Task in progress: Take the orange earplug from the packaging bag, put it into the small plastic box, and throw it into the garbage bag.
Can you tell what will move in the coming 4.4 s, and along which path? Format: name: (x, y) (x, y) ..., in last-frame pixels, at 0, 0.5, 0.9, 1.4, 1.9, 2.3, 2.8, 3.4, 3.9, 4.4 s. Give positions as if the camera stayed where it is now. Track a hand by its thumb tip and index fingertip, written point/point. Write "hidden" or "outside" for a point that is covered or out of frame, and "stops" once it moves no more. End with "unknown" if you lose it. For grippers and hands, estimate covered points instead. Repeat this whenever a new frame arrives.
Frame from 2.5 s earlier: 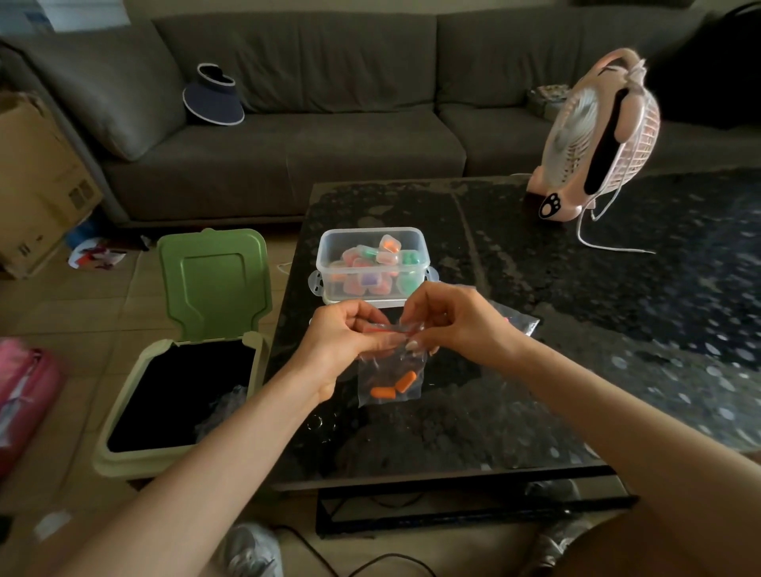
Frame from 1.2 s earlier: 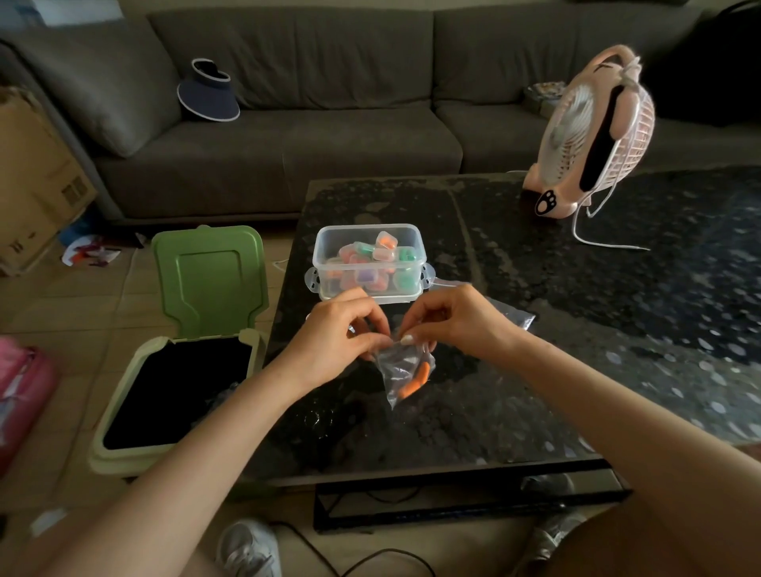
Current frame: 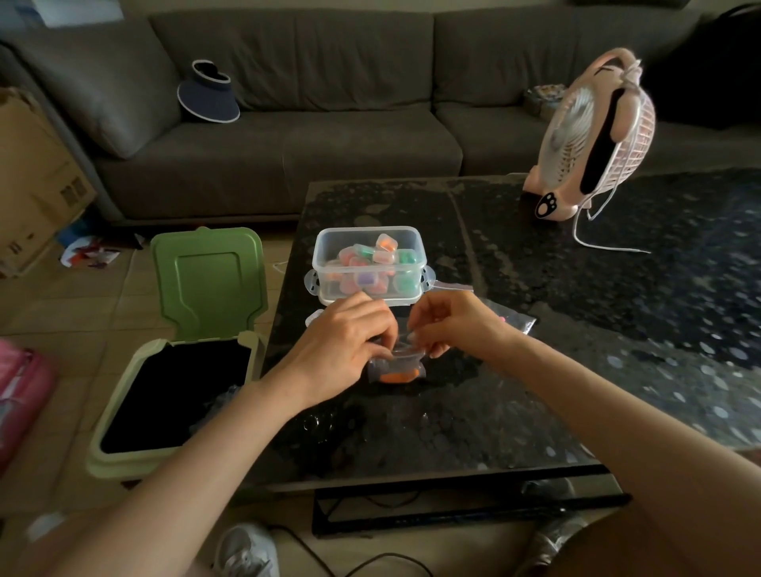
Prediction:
clear zip bag: (398, 360) (401, 359) (389, 359) (396, 374) (390, 352) (383, 345) (386, 345) (394, 330) (399, 342) (323, 429)
orange foam earplug: (391, 378) (384, 379) (405, 394) (409, 398) (402, 343) (389, 328) (384, 359) (399, 356) (343, 365) (347, 359)
orange foam earplug: (408, 376) (401, 379) (414, 372) (415, 378) (411, 337) (401, 332) (390, 352) (384, 350) (393, 355) (392, 355)
left hand: (389, 349)/(386, 348) (395, 346)/(389, 347) (354, 329)/(354, 335) (364, 345)/(365, 359) (362, 349)/(365, 365) (361, 350)/(364, 362) (365, 349)/(365, 359) (384, 329)/(388, 339) (370, 321)/(372, 322) (336, 391)/(334, 387)
right hand: (414, 340)/(412, 331) (405, 324)/(401, 333) (417, 370)/(413, 344) (431, 392)/(418, 377) (422, 335)/(424, 336) (416, 332)/(415, 323) (414, 325)/(415, 323) (411, 309)/(412, 307) (421, 297)/(417, 308) (388, 332)/(386, 331)

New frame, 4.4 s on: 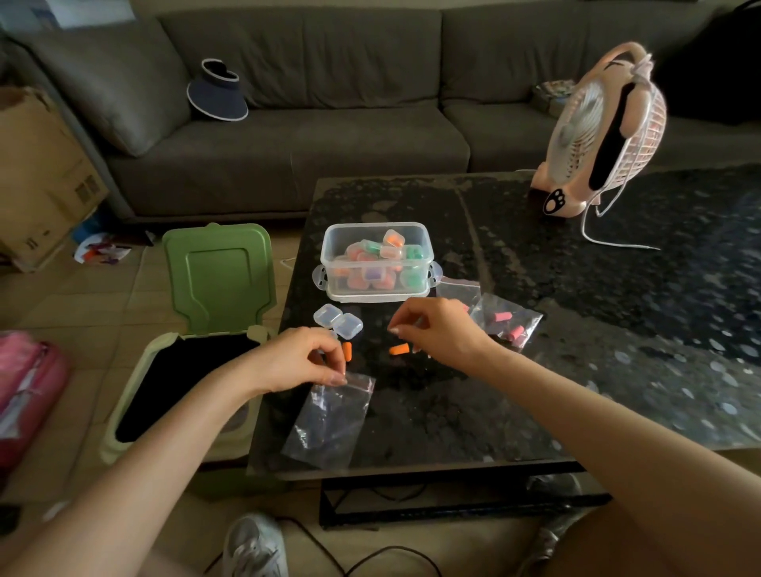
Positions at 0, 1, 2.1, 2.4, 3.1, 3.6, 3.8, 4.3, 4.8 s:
orange foam earplug: (347, 351) (347, 351) (347, 351) (347, 351) (347, 351) (355, 350) (357, 352) (349, 316) (365, 306)
orange foam earplug: (400, 349) (400, 349) (400, 349) (400, 349) (377, 339) (377, 350) (377, 355) (367, 320) (376, 311)
small clear plastic box: (347, 325) (346, 313) (393, 298) (383, 301) (332, 311) (331, 312) (331, 313) (348, 326) (369, 310)
left hand: (344, 384)/(342, 379) (335, 327)/(325, 295) (411, 306)/(392, 287) (398, 318)/(371, 286) (344, 324)/(321, 298) (346, 325)/(323, 296) (343, 327)/(324, 298) (365, 343)/(337, 312) (388, 320)/(353, 296)
right hand: (395, 326)/(393, 325) (343, 312)/(354, 299) (400, 291)/(396, 301) (400, 296)/(396, 302) (378, 342)/(369, 332) (369, 343)/(373, 339) (366, 349)/(369, 338) (363, 307)/(368, 308) (375, 298)/(380, 296)

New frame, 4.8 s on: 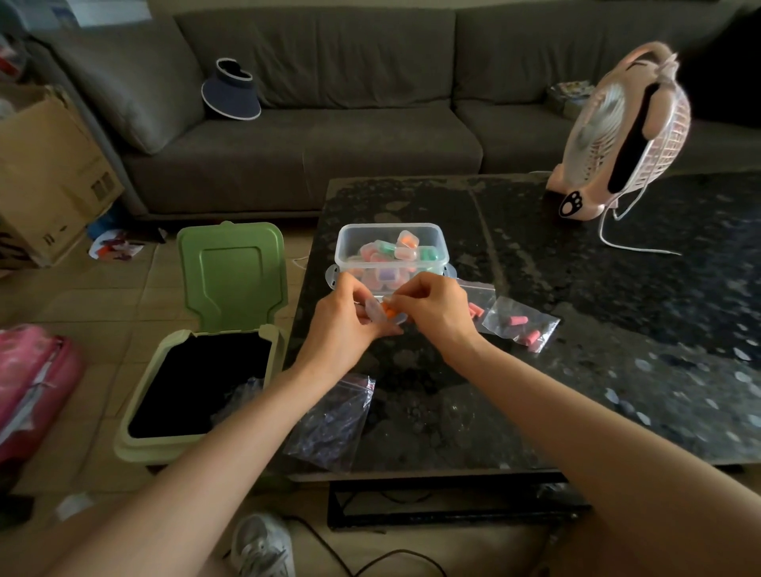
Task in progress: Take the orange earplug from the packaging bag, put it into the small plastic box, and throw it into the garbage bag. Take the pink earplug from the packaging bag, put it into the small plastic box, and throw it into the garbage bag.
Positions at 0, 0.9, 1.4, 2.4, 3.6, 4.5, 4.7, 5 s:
small clear plastic box: (384, 312) (383, 303) (399, 287) (354, 270) stops
small clear plastic box: hidden hidden hidden (366, 346) (387, 348) stops
clear zip bag: (478, 301) (478, 301) (478, 301) (470, 311) (446, 344) (433, 342) (420, 342) (414, 357)
pink foam earplug: (477, 309) (477, 309) hidden hidden (444, 351) (426, 348) (411, 351) (407, 359)
pink foam earplug: hidden hidden hidden (468, 311) (457, 365) (429, 365) (407, 365) (402, 374)
left hand: (404, 322)/(369, 297) (401, 317)/(381, 289) (377, 303)/(359, 277) (379, 349)/(366, 319) (420, 316)/(421, 301) (417, 312)/(410, 298) (423, 322)/(412, 307) (429, 325)/(410, 310)
right hand: (391, 300)/(395, 298) (391, 284)/(391, 290) (393, 290)/(400, 277) (451, 285)/(444, 279) (453, 303)/(442, 313) (431, 316)/(431, 310) (425, 330)/(421, 302) (420, 335)/(421, 318)

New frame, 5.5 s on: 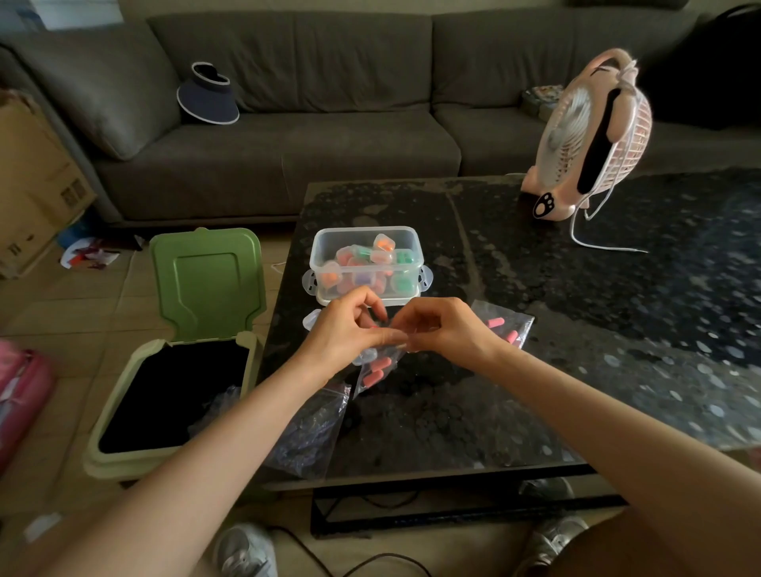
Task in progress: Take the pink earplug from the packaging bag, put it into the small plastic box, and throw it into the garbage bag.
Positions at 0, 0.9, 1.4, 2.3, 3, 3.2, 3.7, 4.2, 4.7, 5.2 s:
clear zip bag: (309, 431) (284, 399) hidden hidden hidden hidden hidden hidden hidden hidden
clear zip bag: (379, 362) (385, 372) (374, 372) (380, 382) (376, 370) (391, 380) (388, 365) (387, 357) (397, 342) (414, 334)
pink foam earplug: (380, 363) (394, 379) (383, 379) (389, 384) (390, 376) (407, 384) (392, 363) (376, 376) (376, 375) (371, 370)
pink foam earplug: (373, 378) (389, 395) (378, 396) (387, 401) (396, 390) (416, 393) (405, 348) (377, 386) (377, 392) (375, 392)
left hand: (408, 333)/(387, 317) (277, 373)/(271, 364) (181, 386)/(156, 378) (371, 341)/(362, 342) (357, 332)/(348, 336) (368, 352)/(362, 362) (368, 359)/(370, 376) (372, 359)/(379, 377) (372, 358)/(380, 380) (342, 348)/(361, 323)
right hand: (393, 342)/(392, 330) (377, 335)/(382, 328) (369, 338)/(376, 328) (386, 348)/(385, 340) (413, 377)/(414, 360) (421, 381)/(419, 377) (426, 355)/(420, 349) (416, 342)/(417, 339) (418, 312)/(421, 313) (442, 308)/(439, 277)

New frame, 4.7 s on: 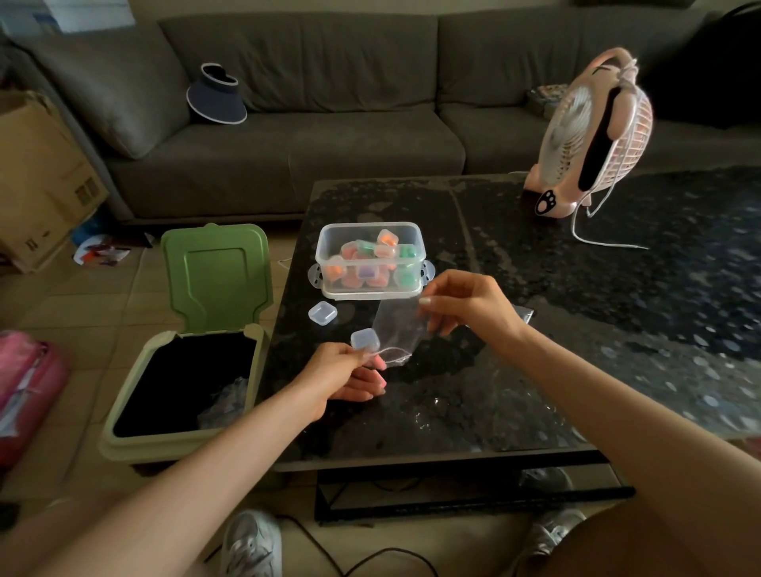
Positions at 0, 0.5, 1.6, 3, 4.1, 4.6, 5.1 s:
small clear plastic box: (365, 340) (365, 340) (364, 322) (365, 317) (367, 312) (359, 309) (339, 306)
clear zip bag: (398, 330) (414, 323) (406, 340) stops
left hand: (375, 347)/(382, 368) (346, 338)/(365, 314) (382, 332)/(362, 303) (367, 322)/(371, 304) (366, 327)/(370, 298) (367, 301)/(354, 302) (354, 309)/(333, 298)
right hand: (419, 302)/(422, 303) (443, 300)/(441, 271) (372, 327)/(370, 304) (365, 315)/(357, 304) (369, 311)/(366, 304) (373, 321)/(385, 311) (377, 332)/(368, 317)

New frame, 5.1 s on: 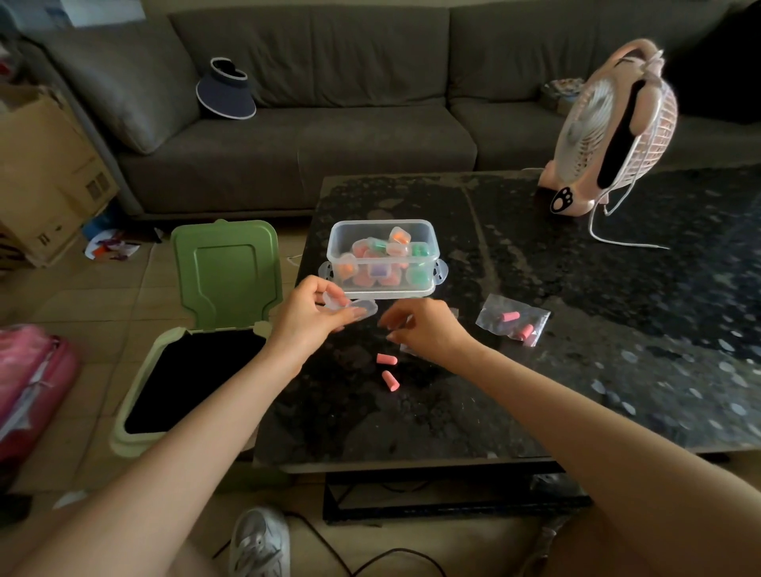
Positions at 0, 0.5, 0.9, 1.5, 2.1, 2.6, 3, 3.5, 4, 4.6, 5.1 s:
small clear plastic box: (351, 306) (346, 313) (350, 325) (368, 337) (366, 329) (374, 324) (377, 330) (392, 279) (402, 269) stops
clear zip bag: (428, 333) (428, 333) (428, 333) (428, 333) (428, 333) (428, 333) (428, 333) (428, 333) (428, 324) (293, 293) (193, 386)
pink foam earplug: (386, 359) (387, 351) (382, 346) (374, 339) (374, 330) (379, 329) hidden hidden hidden hidden hidden
pink foam earplug: (390, 381) (390, 381) (384, 381) (381, 344) (378, 335) (380, 335) hidden hidden hidden hidden hidden
left hand: (367, 309)/(345, 298) (364, 322)/(340, 306) (358, 340)/(343, 316) (382, 353)/(367, 322) (385, 345)/(367, 316) (384, 343)/(380, 305) (389, 349)/(387, 296) (377, 294)/(366, 279) (419, 344)/(414, 337) (263, 295)/(266, 296) (172, 370)/(174, 375)
right hand: (390, 333)/(380, 317) (383, 349)/(391, 345) (377, 378)/(385, 373) (373, 328)/(375, 323) (370, 331)/(375, 322) (385, 322)/(387, 313) (379, 321)/(388, 310) (393, 274)/(400, 267) (414, 254)/(414, 243) (464, 330)/(463, 308) (460, 328)/(445, 314)

